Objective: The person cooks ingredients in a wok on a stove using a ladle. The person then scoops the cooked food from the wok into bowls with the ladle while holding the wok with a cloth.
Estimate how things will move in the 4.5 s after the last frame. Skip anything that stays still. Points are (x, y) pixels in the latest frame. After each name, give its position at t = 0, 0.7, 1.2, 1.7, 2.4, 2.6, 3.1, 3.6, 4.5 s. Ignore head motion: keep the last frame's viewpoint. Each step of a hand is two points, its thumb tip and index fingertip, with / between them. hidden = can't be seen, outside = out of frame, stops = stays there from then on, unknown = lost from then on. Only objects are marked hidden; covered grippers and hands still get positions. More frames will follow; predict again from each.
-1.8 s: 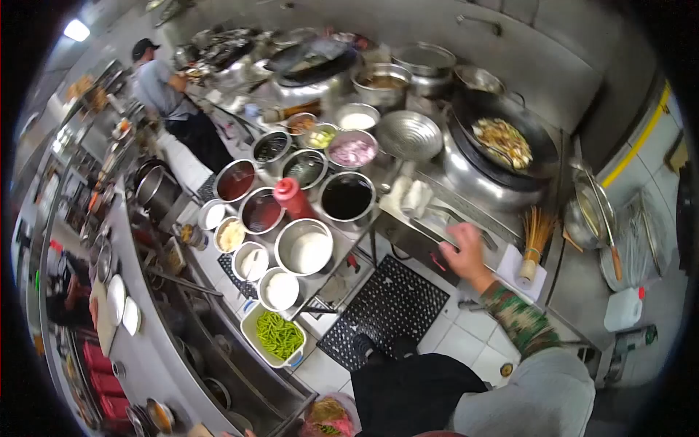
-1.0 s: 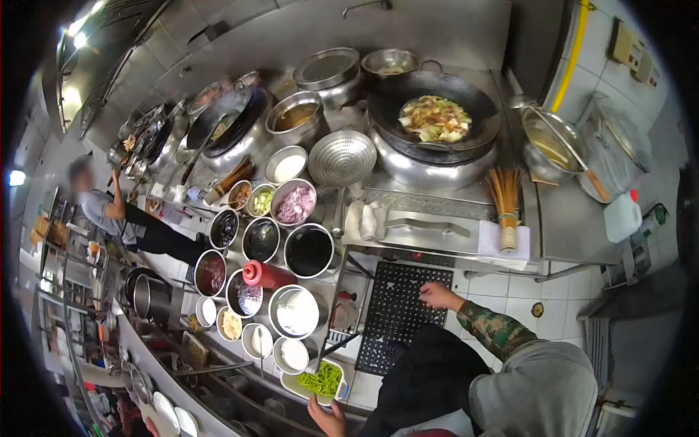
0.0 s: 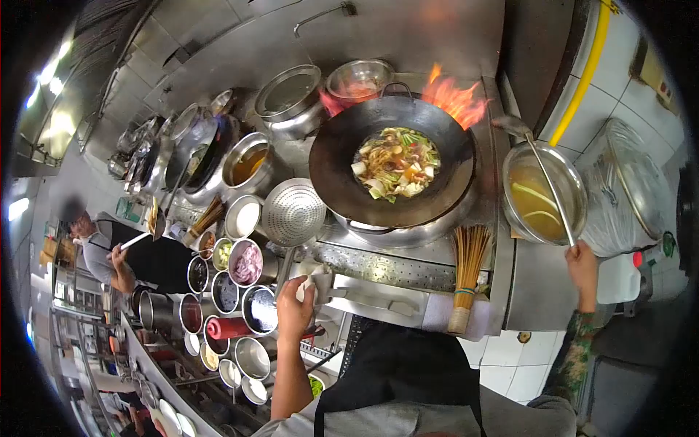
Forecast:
long steel ladle with wooden handle: (545, 175) (433, 206) (379, 241) (341, 227) (371, 201) (399, 182) (292, 98) (255, 118) (239, 136)
left hand: (310, 288)/(304, 279) (335, 305)/(333, 294) (320, 303)/(320, 294) (315, 301)/(313, 293) (375, 242)/(367, 230) (383, 242)/(374, 237) (346, 287)/(324, 257) (329, 404)/(323, 401) (336, 381)/(338, 382)
right hand: (570, 252)/(575, 255) (479, 293)/(483, 290) (446, 310)/(451, 310) (409, 273)/(416, 247) (468, 239)/(446, 208) (486, 247)/(476, 212) (331, 125)/(332, 106) (269, 109)/(271, 110) (274, 118)/(278, 120)

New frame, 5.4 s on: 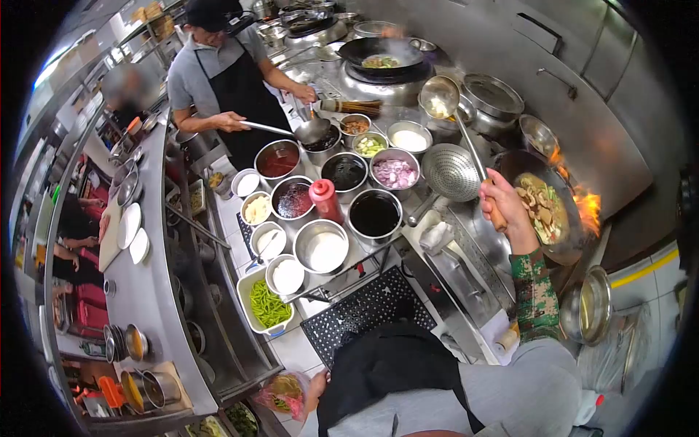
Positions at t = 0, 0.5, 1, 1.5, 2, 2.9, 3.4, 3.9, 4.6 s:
long steel ladle with wooden handle: (466, 142) (433, 176) (430, 174) (438, 172) (434, 174) (427, 178) (429, 195) (449, 198) (442, 175)
left hand: (327, 371)/(328, 373) (324, 375)/(324, 378) (334, 371)/(334, 376) (328, 361)/(327, 364) (329, 367)/(327, 372) (326, 412)/(340, 404) (347, 408)/(359, 400) (361, 404)/(369, 393) (321, 382)/(326, 385)
right hand: (483, 183)/(481, 169) (438, 217)/(442, 196) (439, 222)/(444, 201) (445, 224)/(450, 201) (443, 226)/(448, 201) (437, 223)/(443, 200) (445, 211)/(446, 204) (458, 219)/(458, 198) (446, 221)/(452, 199)

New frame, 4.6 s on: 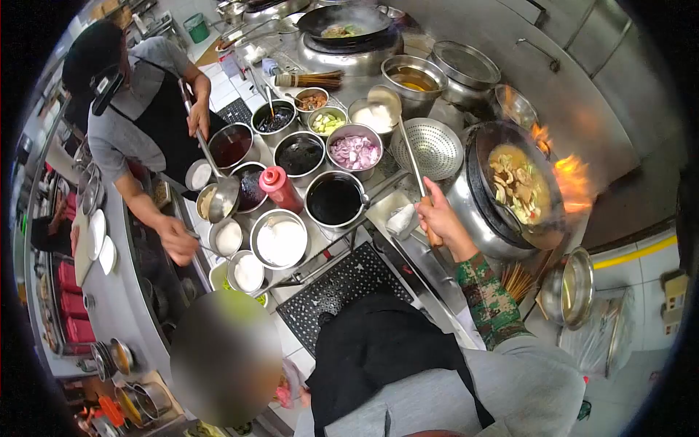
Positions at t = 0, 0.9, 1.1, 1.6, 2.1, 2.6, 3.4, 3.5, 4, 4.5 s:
long steel ladle with wooden handle: (410, 153) (409, 156) (410, 157) (405, 155) (418, 159) (552, 219) (557, 237) (563, 229) (554, 221) (557, 224)
left hand: (300, 376)/(307, 378) (296, 369)/(295, 373) (297, 371)/(296, 375) (292, 368)/(292, 372) (295, 347)/(291, 347) (410, 275)/(406, 263) (524, 222)/(519, 213) (518, 225)/(513, 216) (519, 229)/(523, 215) (517, 232)/(516, 222)
right hand: (415, 206)/(422, 180) (413, 205)/(419, 182) (414, 205)/(418, 184) (411, 203)/(417, 182) (442, 200)/(438, 202) (555, 266)/(554, 247) (552, 288)/(559, 269) (548, 282)/(559, 264) (540, 273)/(550, 257) (549, 295)/(563, 268)

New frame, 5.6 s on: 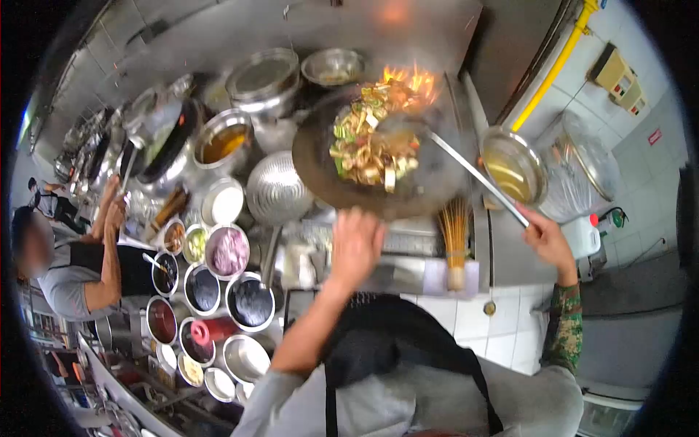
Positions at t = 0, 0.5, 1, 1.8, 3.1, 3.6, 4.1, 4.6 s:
long steel ladle with wooden handle: (464, 166) (424, 157) (246, 219) (245, 227) (423, 156) (437, 165) (435, 159) (416, 157)
large black wok: (379, 151) (379, 138) (379, 138) (379, 138) (379, 138) (383, 142) (384, 146) (381, 136)
left hand: (386, 232)/(378, 228) (365, 254)/(352, 226) (269, 419)/(238, 425) (236, 413)/(197, 404) (383, 206)/(376, 188) (388, 226)/(384, 223) (382, 242)/(379, 237) (384, 207)/(382, 193)
right hand: (527, 235)/(520, 204) (453, 237)/(457, 204) (294, 258)/(286, 230) (292, 264)/(284, 237) (467, 225)/(464, 195) (505, 219)/(492, 193) (508, 222)/(496, 195) (442, 207)/(441, 186)

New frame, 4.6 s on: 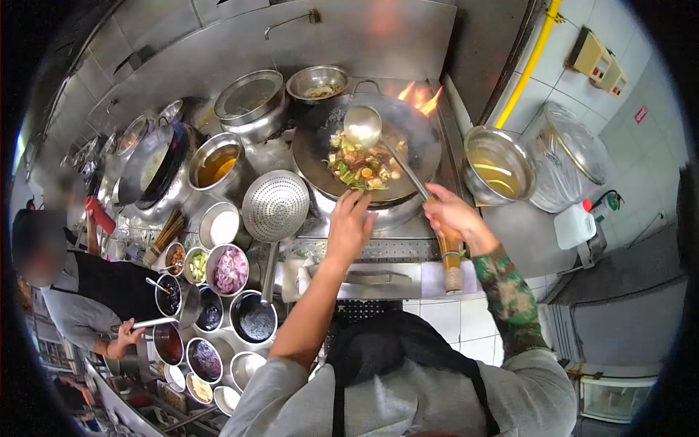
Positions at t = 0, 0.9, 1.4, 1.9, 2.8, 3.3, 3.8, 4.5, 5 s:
long steel ladle with wooden handle: (399, 164) (424, 151) (260, 228) (248, 246) (419, 153) (415, 168) (423, 167) (427, 189) (421, 172)
left hand: (372, 214)/(369, 201) (317, 293)/(314, 283) (298, 319)/(292, 312) (267, 341)/(263, 337) (317, 288)/(316, 283) (342, 266)/(341, 258) (377, 207)/(372, 202) (376, 215)/(369, 214) (380, 224)/(374, 222)
right hand: (428, 209)/(426, 189) (452, 212)/(450, 186) (308, 263)/(298, 239) (290, 276)/(282, 252) (442, 220)/(447, 190) (455, 229)/(451, 202) (490, 214)/(475, 190) (514, 234)/(494, 206) (498, 235)/(484, 206)

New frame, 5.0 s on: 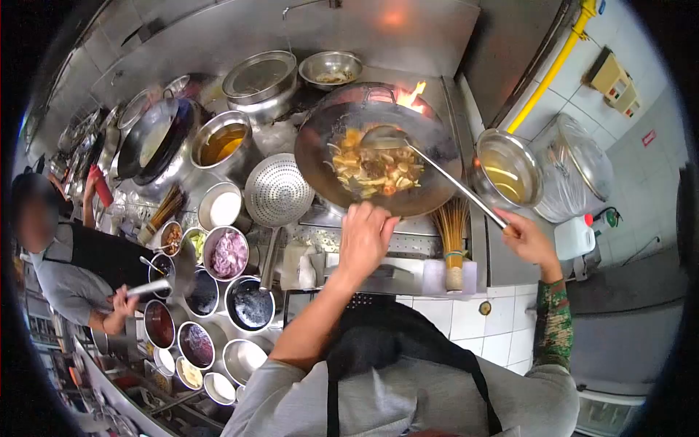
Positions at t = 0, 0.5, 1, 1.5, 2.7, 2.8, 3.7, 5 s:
long steel ladle with wooden handle: (437, 170) (440, 173) (436, 160) (440, 152) (244, 227) (252, 214) (425, 162) (429, 174)
folded white cloth: (298, 267) (298, 267) (298, 267) (298, 267) (298, 267) (298, 267) (308, 256) (385, 209)
left hand: (394, 221)/(388, 218) (392, 212)/(386, 211) (384, 254)/(380, 250) (384, 215)/(381, 195) (294, 305)/(289, 296) (293, 302)/(288, 293) (321, 268)/(299, 255) (379, 190)/(388, 191)
right hand: (506, 242)/(496, 212) (518, 246)/(506, 212) (508, 223)/(497, 196) (464, 232)/(467, 199) (301, 253)/(291, 237) (327, 250)/(311, 234) (442, 225)/(447, 199) (475, 217)/(468, 194)

